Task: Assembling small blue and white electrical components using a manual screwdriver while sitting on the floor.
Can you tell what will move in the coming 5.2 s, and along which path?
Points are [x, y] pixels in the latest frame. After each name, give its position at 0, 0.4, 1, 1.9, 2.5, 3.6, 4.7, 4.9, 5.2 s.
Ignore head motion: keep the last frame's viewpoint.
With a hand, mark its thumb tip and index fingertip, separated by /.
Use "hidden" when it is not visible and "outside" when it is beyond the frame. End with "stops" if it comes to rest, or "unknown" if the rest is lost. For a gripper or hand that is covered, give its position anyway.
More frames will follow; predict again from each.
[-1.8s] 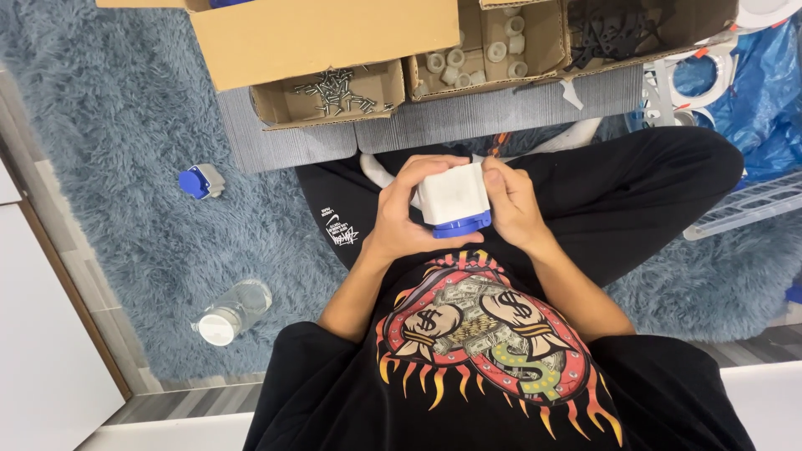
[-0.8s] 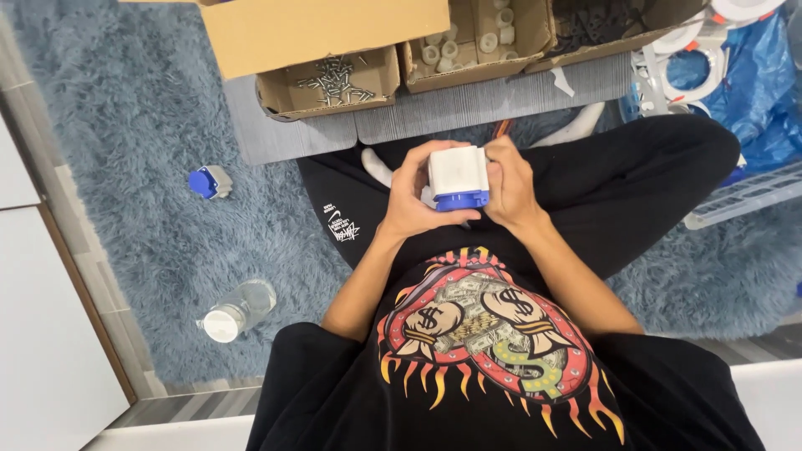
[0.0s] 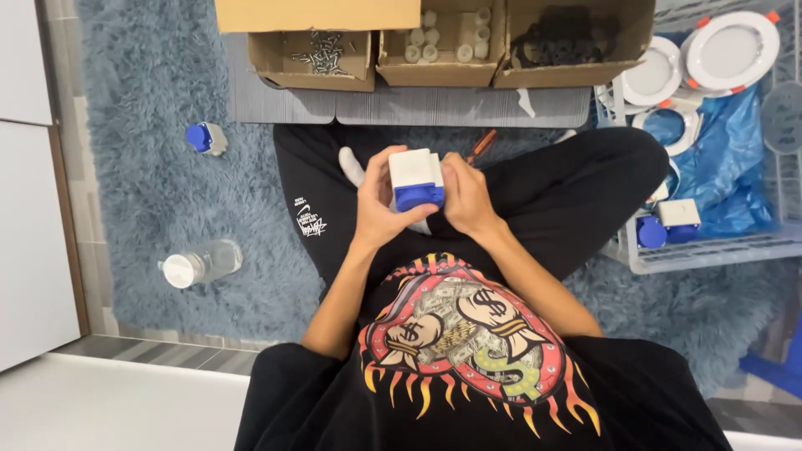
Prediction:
blue and white socket: [416, 179] [417, 145] [415, 109] [407, 98] stops
orange-handled screwdriver: [480, 147] [480, 147] [456, 181] [509, 164] [359, 31] [482, 99] [490, 100] [477, 98] [435, 59]
small metal screw: hidden hidden hidden hidden hidden [337, 89] [365, 115] [372, 125] [366, 76]
left hand: [439, 210]/[402, 147] [425, 153]/[411, 116] [430, 137]/[409, 92] [375, 151]/[354, 124] [378, 150]/[373, 143] [318, 105]/[322, 74] [369, 126]/[368, 120] [390, 143]/[387, 129] [413, 134]/[399, 92]
right hand: [449, 166]/[440, 177] [454, 153]/[451, 178] [466, 153]/[465, 135] [557, 171]/[576, 144] [373, 63]/[383, 38] [547, 94]/[543, 81] [517, 93]/[524, 74] [495, 95]/[499, 71] [445, 90]/[463, 7]

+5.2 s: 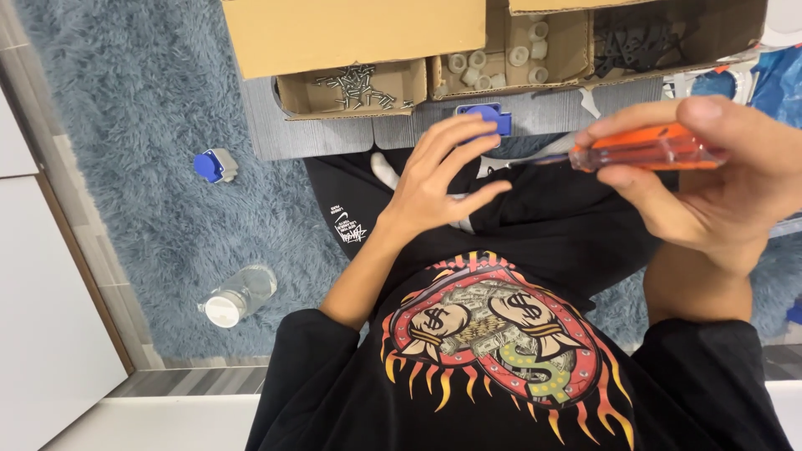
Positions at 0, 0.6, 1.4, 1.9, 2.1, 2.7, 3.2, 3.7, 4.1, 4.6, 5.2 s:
orange-handled screwdriver: [614, 152] [588, 128] [574, 133] [563, 142] [570, 134] [578, 142] [561, 131] [570, 132] [560, 150] [564, 139] [555, 141]
small metal screw: [505, 164] [499, 139] hidden hidden hidden hidden hidden hidden hidden hidden hidden
left hand: [510, 181]/[497, 140] [507, 148]/[503, 125] stops
right hand: [606, 171]/[691, 111] [576, 153]/[647, 81] [507, 165]/[598, 78] [553, 163]/[576, 103] [525, 141]/[584, 89] [606, 147]/[576, 109] [514, 151]/[583, 77] [593, 145]/[562, 85] [528, 163]/[560, 111] [500, 183]/[577, 92] [531, 165]/[559, 109]

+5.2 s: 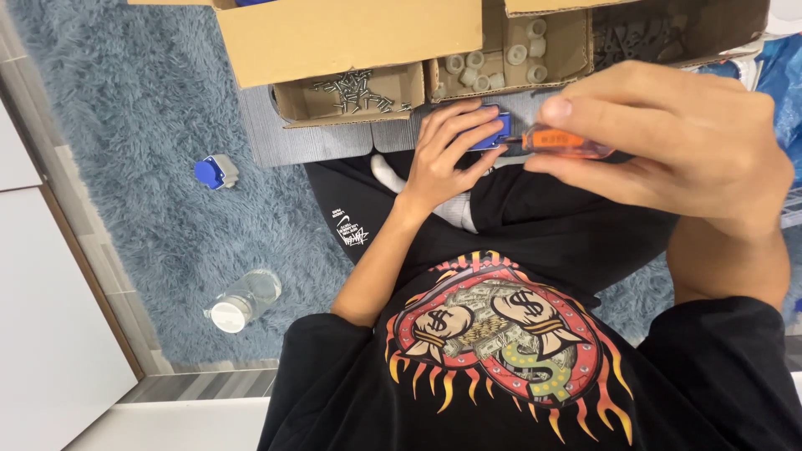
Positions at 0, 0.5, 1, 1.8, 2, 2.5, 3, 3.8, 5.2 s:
blue and white socket: [485, 129] [484, 130] [485, 128] [482, 133] [486, 128] [485, 129] [488, 127] [482, 130] [464, 129]
orange-handled screwdriver: [551, 140] [555, 140] [553, 146] [579, 179] [567, 179] [542, 156] [566, 147] [512, 127] [558, 126]
left hand: [504, 143]/[501, 125] [502, 143]/[501, 126] [503, 143]/[501, 124] [503, 142]/[494, 126] [501, 142]/[501, 123] [501, 143]/[500, 124] [507, 142]/[501, 124] [498, 142]/[498, 124] [363, 155]/[355, 135]
right hand: [528, 165]/[554, 108] [521, 180]/[555, 103] [530, 175]/[559, 116] [584, 169]/[528, 162] [577, 172]/[532, 160] [505, 148]/[532, 126] [541, 115]/[612, 107] [551, 132]/[626, 128] [614, 137]/[677, 123]

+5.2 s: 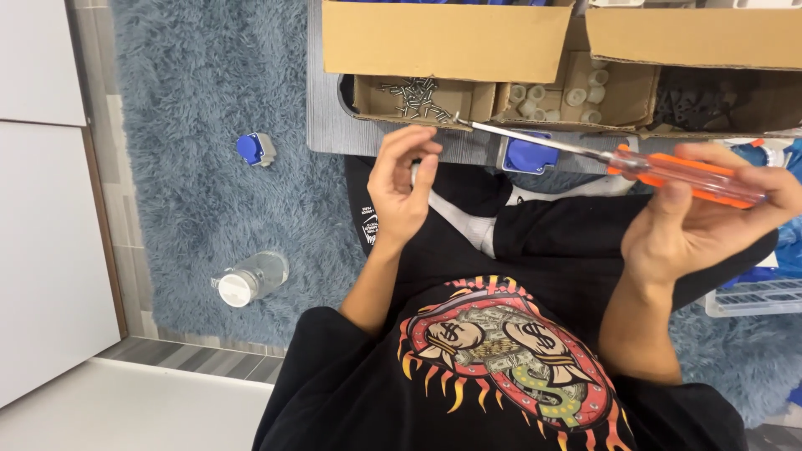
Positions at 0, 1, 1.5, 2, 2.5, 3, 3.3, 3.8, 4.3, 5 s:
orange-handled screwdriver: [627, 163] [676, 183] [728, 137] [677, 100] [652, 98] [649, 99] [646, 113] [637, 106] [649, 113] [644, 108]
small metal screw: [459, 120] [497, 173] [590, 168] [580, 139] hidden hidden hidden hidden hidden hidden
left hand: [430, 156]/[429, 136] [492, 175]/[492, 168] [549, 191]/[543, 161] [543, 175]/[524, 136] stops
right hand: [681, 181]/[744, 179] [727, 194]/outside [728, 140]/outside [660, 100]/[758, 41] [609, 102]/[692, 46] [576, 111]/[671, 32] [637, 128]/[651, 44] [574, 93]/[652, 45] [658, 129]/[647, 53] [550, 113]/[660, 46]

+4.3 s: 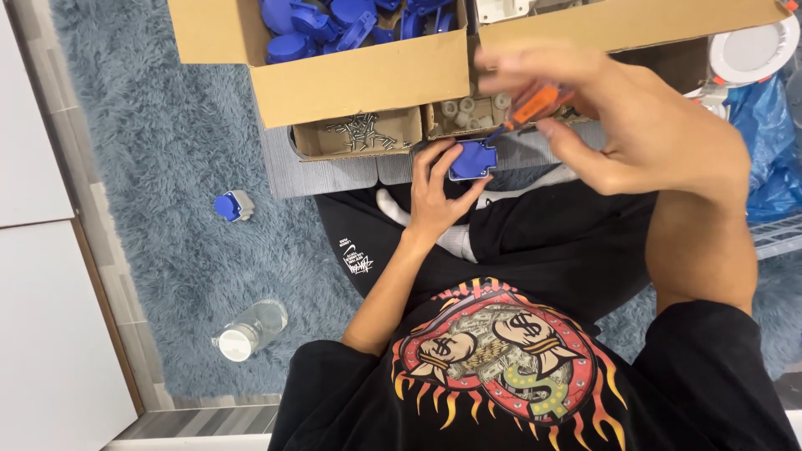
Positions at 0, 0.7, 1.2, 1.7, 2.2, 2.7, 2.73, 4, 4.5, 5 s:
orange-handled screwdriver: [526, 108] [530, 103] [521, 113] [519, 98] [520, 114] [518, 110] [518, 111] [514, 117] [507, 127] [516, 128]
right hand: [544, 119]/[502, 60] [456, 123]/[523, 49] [523, 124]/[493, 63] [466, 101]/[504, 45] [542, 122]/[491, 77] [475, 119]/[493, 64] [471, 118]/[495, 63] [467, 134]/[505, 76] [498, 147]/[487, 98] [506, 169]/[525, 94]

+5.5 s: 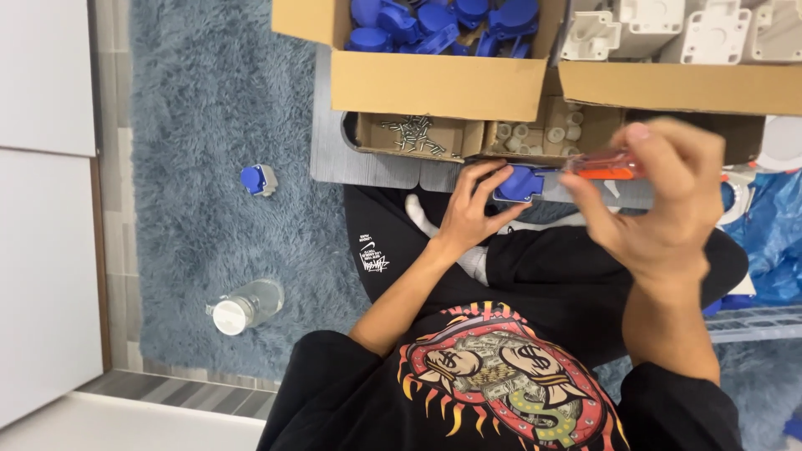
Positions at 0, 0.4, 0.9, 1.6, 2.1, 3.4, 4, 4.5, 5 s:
orange-handled screwdriver: [595, 167] [594, 158] [619, 176] [604, 170] [610, 172] [585, 178] [625, 215] [618, 222] [627, 227]
small metal screw: hidden hidden hidden hidden hidden [453, 136] [481, 194] [487, 203] [495, 220]
left hand: [527, 201]/[509, 168] [526, 201]/[510, 169] [526, 200]/[509, 169] [525, 201]/[509, 169] [529, 199]/[513, 166] [531, 215]/[511, 187] [480, 203]/[475, 180] [483, 211]/[481, 203] [492, 226]/[491, 222]
right hand: [568, 169]/[635, 133] [579, 168]/[643, 110] [576, 151]/[672, 136] [614, 156]/[669, 128] [661, 181]/[676, 154] [629, 197]/[672, 195] [694, 221]/[720, 220] [683, 227]/[713, 219] [691, 230]/[734, 209]

